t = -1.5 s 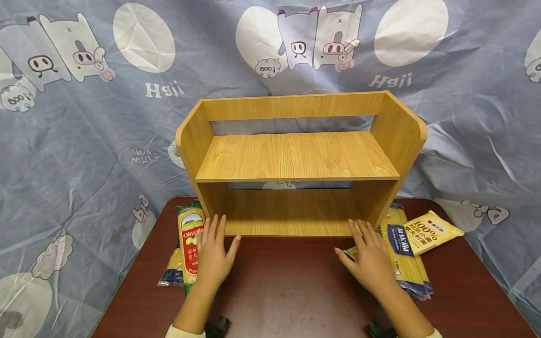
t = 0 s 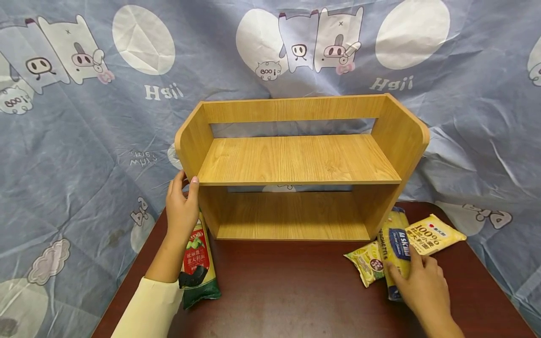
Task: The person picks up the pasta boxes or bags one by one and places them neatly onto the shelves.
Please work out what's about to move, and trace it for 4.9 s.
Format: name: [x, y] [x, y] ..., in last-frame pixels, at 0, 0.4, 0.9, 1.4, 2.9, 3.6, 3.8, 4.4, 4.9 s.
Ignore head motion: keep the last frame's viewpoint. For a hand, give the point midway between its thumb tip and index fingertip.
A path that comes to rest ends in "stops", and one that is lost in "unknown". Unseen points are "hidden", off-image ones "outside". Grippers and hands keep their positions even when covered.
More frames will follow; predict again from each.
blue and yellow spaghetti pack: [396, 247] [398, 249] [399, 250] [399, 248] [416, 237] [436, 226] [441, 225] [418, 223] [386, 217]
right hand: [407, 253] [417, 261] [411, 267] [406, 265] [431, 259] [448, 259] [450, 259] [430, 259] [406, 247]

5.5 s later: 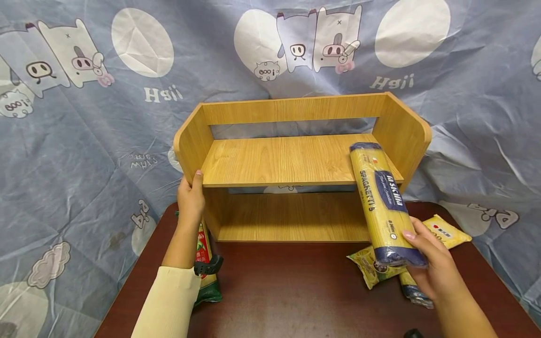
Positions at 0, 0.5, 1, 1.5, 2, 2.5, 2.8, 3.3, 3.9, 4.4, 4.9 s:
blue and yellow spaghetti pack: [383, 200] [383, 194] [386, 189] [388, 179] [385, 174] [385, 174] [383, 168] [379, 162] stops
right hand: [407, 226] [410, 218] [419, 210] [423, 197] [415, 197] [414, 206] [411, 198] [405, 189] [403, 192] [409, 219] [409, 244]

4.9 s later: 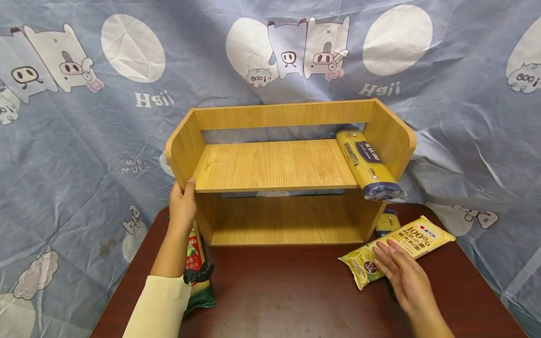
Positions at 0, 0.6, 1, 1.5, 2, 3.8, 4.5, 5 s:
right hand: [397, 245] [397, 262] [396, 270] [397, 264] [392, 254] unknown

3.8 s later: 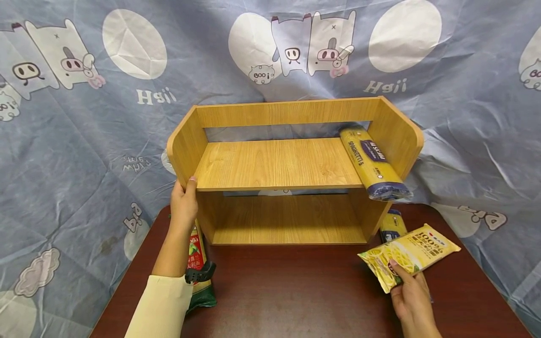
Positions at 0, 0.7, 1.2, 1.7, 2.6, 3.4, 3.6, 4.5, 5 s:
yellow 100% durum pasta bag: hidden hidden hidden hidden [432, 218] [451, 204] [446, 201] [387, 207] [358, 211]

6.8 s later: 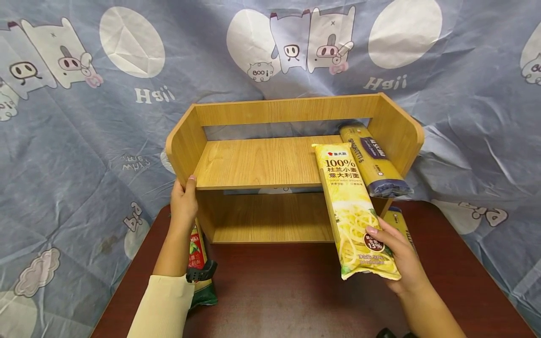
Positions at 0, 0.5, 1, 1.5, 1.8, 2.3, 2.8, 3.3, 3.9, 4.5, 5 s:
yellow 100% durum pasta bag: [351, 207] [348, 196] [346, 186] [344, 181] [344, 180] [343, 177] [341, 171] [338, 165] stops

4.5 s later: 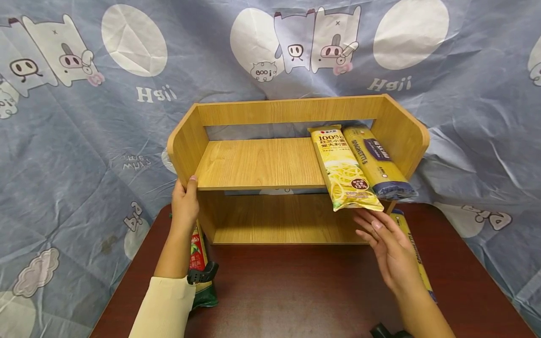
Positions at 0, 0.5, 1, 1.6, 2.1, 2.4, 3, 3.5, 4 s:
blue and yellow spaghetti pack: [411, 245] [411, 245] [411, 245] [411, 245] [404, 252] stops
right hand: [378, 215] [395, 229] [409, 241] [414, 254] [420, 260] [421, 266] [415, 276] [408, 269] [410, 260]

